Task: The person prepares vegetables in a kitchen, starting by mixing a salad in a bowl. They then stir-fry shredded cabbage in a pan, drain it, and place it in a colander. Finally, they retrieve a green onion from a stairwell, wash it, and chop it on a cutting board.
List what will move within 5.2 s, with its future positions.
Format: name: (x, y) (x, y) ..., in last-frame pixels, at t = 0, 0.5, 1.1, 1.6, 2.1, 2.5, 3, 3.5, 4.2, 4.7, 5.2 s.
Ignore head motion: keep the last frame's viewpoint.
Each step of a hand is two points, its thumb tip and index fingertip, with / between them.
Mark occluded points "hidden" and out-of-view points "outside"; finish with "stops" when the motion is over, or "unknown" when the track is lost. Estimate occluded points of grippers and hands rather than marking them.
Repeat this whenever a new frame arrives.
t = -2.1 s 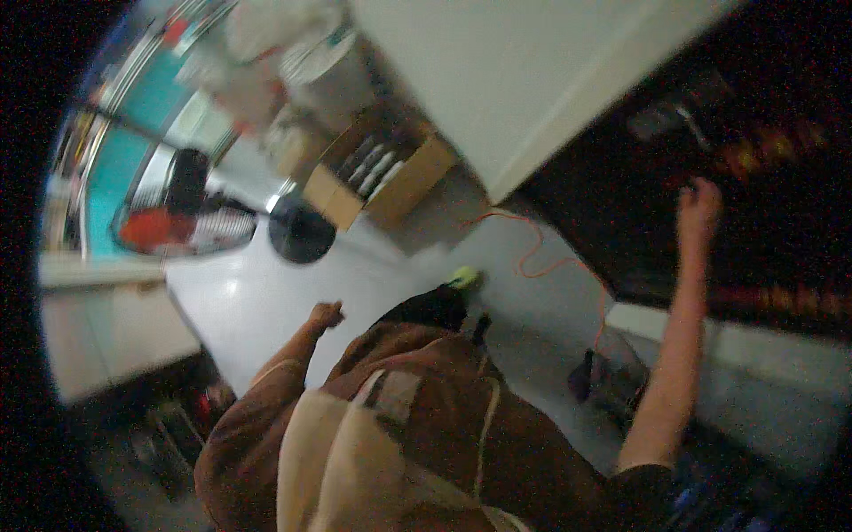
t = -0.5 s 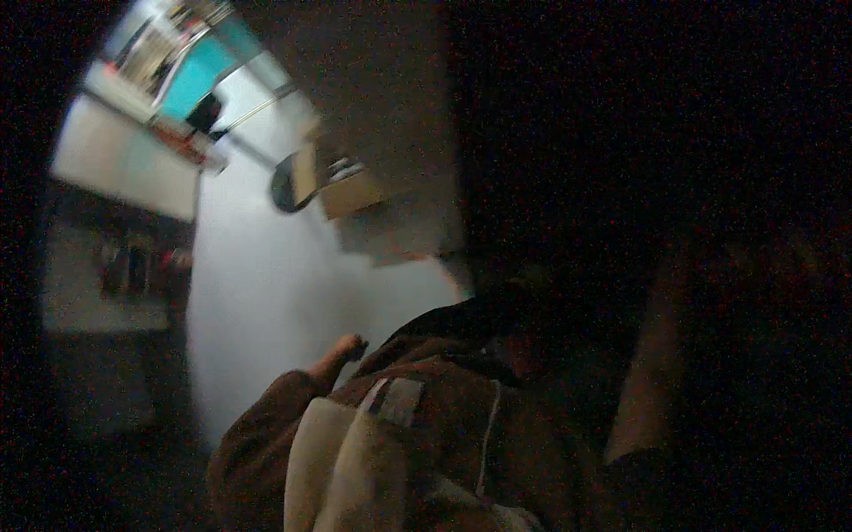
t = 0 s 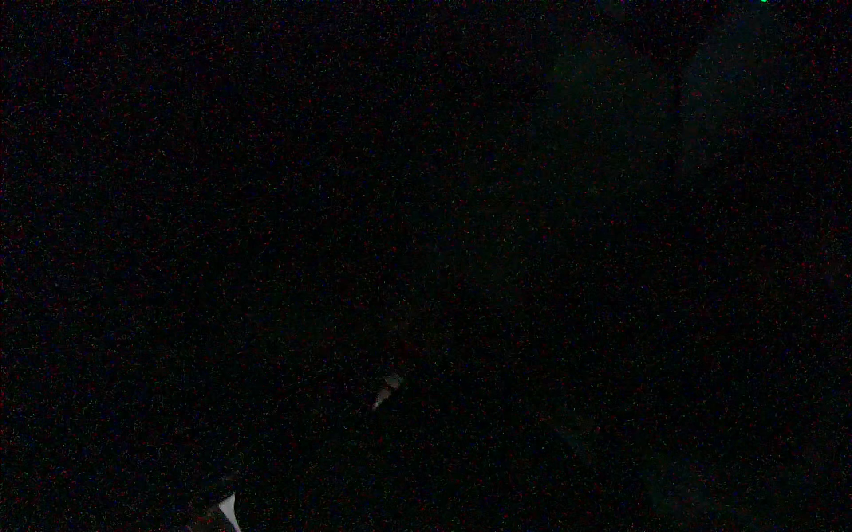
dark red door with hanging ornaments: (718, 279) (722, 366) hidden hidden (572, 91) stops
left hand: (393, 355)/(391, 363) (529, 295)/(527, 300) (493, 233)/(492, 231) (616, 111)/(614, 110) (584, 110)/(588, 113) (590, 71)/(590, 73) (573, 51)/(576, 56) (570, 47)/(574, 50) (529, 26)/(529, 29) (503, 42)/(502, 44) (491, 72)/(486, 73)
right hand: (688, 311)/(703, 310) (734, 397)/(746, 408) (737, 237)/(737, 240) (680, 210)/(679, 215) (691, 90)/(691, 93) (668, 85)/(669, 88) (645, 41)/(646, 43) (593, 9)/(592, 12) (550, 12)/(552, 14) (557, 12)/(559, 15) (568, 16)/(572, 18)

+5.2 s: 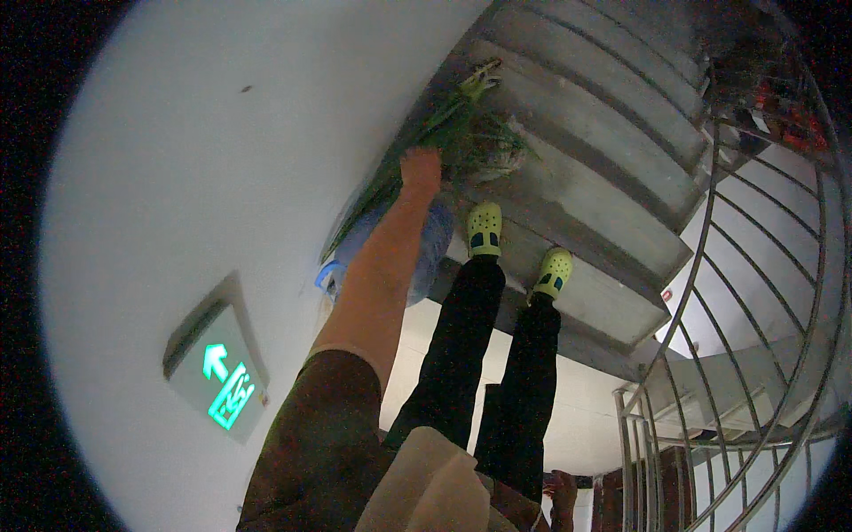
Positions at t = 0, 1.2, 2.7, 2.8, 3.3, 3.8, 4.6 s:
long green onion: (442, 122) (497, 441) outside outside (226, 515) (167, 462) (89, 346)
limp pale green outer onion leaf: hidden hidden outside outside (246, 525) (171, 458) (104, 354)
left hand: (431, 166)/(427, 152) outside/(466, 530) outside outside (233, 524)/(227, 515) (173, 469)/(169, 461) (143, 394)/(144, 391)
right hand: (560, 474)/(555, 472) (513, 311)/(482, 295) outside outside (235, 517)/(234, 511) (169, 467)/(167, 459) (92, 351)/(92, 346)

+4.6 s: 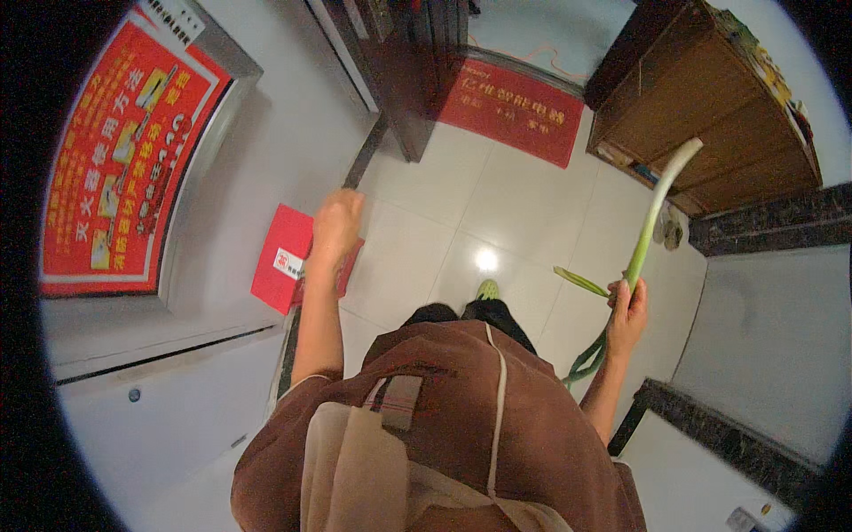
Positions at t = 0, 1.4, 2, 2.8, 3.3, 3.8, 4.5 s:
dark red door with hanging ornaments: (415, 66) outside outside outside outside outside hidden
long green onion: (635, 266) outside outside outside outside outside outside
limp pale green outer onion leaf: (580, 281) outside outside outside hidden hidden outside
left hand: (361, 201)/(358, 192) (328, 48)/(312, 56) outside outside outside outside outside
right hand: (625, 282)/(625, 273) outside outside outside outside outside outside

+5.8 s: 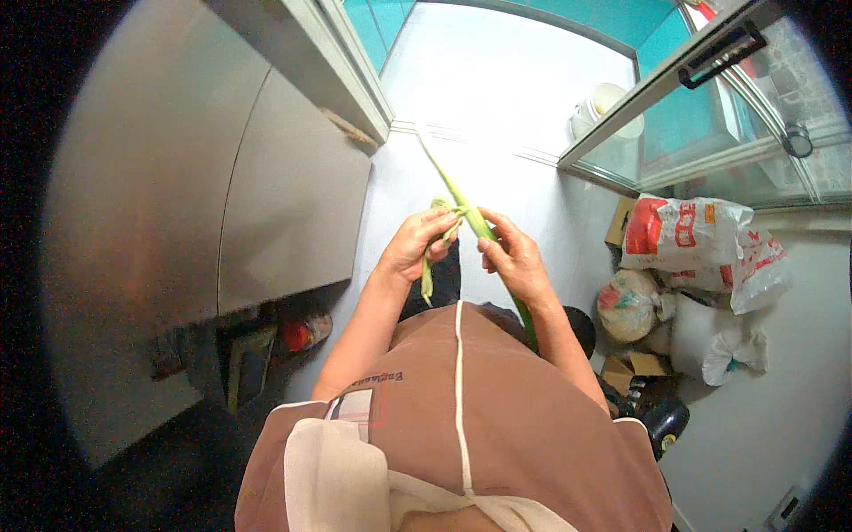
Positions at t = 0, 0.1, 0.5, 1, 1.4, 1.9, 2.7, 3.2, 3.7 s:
long green onion: (477, 223) (508, 166) (589, 65) (632, 49) (654, 48) (671, 26) (677, 30) (673, 28) (672, 25)
limp pale green outer onion leaf: (434, 239) (458, 178) (533, 20) outside (626, 64) (641, 60) stops
left hand: (454, 218)/(458, 224) (476, 145)/(480, 152) (537, 5)/(542, 8) outside/(573, 3) (635, 61)/(629, 63) (677, 24)/(679, 30) (684, 25)/(684, 29) stops
right hand: (482, 243)/(480, 214) (508, 182)/(508, 157) (588, 70)/(588, 62) (635, 53)/(633, 52) (650, 43)/(655, 52) (664, 28)/(675, 29) (671, 36)/(680, 32) (666, 29)/(678, 30) (665, 17)/(665, 27)

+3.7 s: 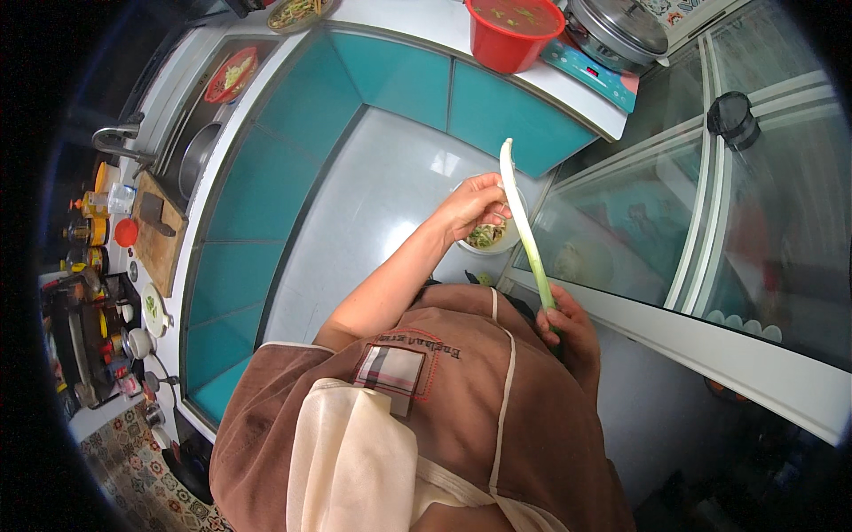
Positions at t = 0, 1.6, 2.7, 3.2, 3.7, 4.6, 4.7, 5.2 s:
long green onion: (537, 266) (568, 281) (557, 273) (571, 288) (559, 220) (604, 83) (572, 73) (307, 132)
thin white strip of onion skin: hidden (519, 174) (534, 205) (518, 189) hidden hidden hidden hidden
left hand: (508, 192)/(513, 189) (519, 181)/(516, 166) (528, 198)/(530, 192) (518, 182)/(519, 178) (544, 117)/(554, 120) (461, 168)/(452, 130) (470, 169)/(448, 114) (372, 167)/(377, 162)
right hand: (549, 312)/(539, 284) (575, 278)/(564, 275) (559, 270)/(550, 272) (577, 290)/(565, 291) (556, 210)/(540, 210) (675, 48)/(661, 40) (631, 15)/outside (298, 147)/(293, 136)

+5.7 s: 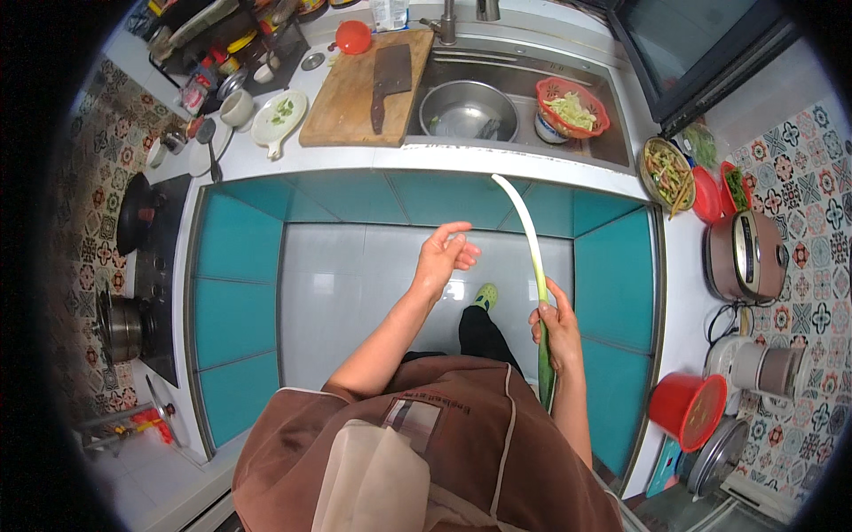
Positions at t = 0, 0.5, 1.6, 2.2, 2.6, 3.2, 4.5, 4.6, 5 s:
long green onion: (543, 299) (545, 189) (497, 165) (513, 164) (502, 151) (450, 56) (448, 45) (457, 45) (448, 37)
left hand: (465, 240)/(471, 230) (455, 132)/(457, 130) (446, 135)/(454, 143) (443, 133)/(453, 136) (466, 117)/(476, 123) (416, 21)/(431, 27) (449, 44)/(459, 44) (459, 43)/(464, 43) (452, 34)/(459, 35)
right hand: (541, 304)/(544, 283) (551, 189)/(544, 179) (499, 141)/(496, 142) (508, 149)/(508, 144) (501, 145)/(500, 139) (484, 95)/(479, 99) (466, 63)/(463, 49) (469, 61)/(467, 55) (467, 52)/(464, 58)

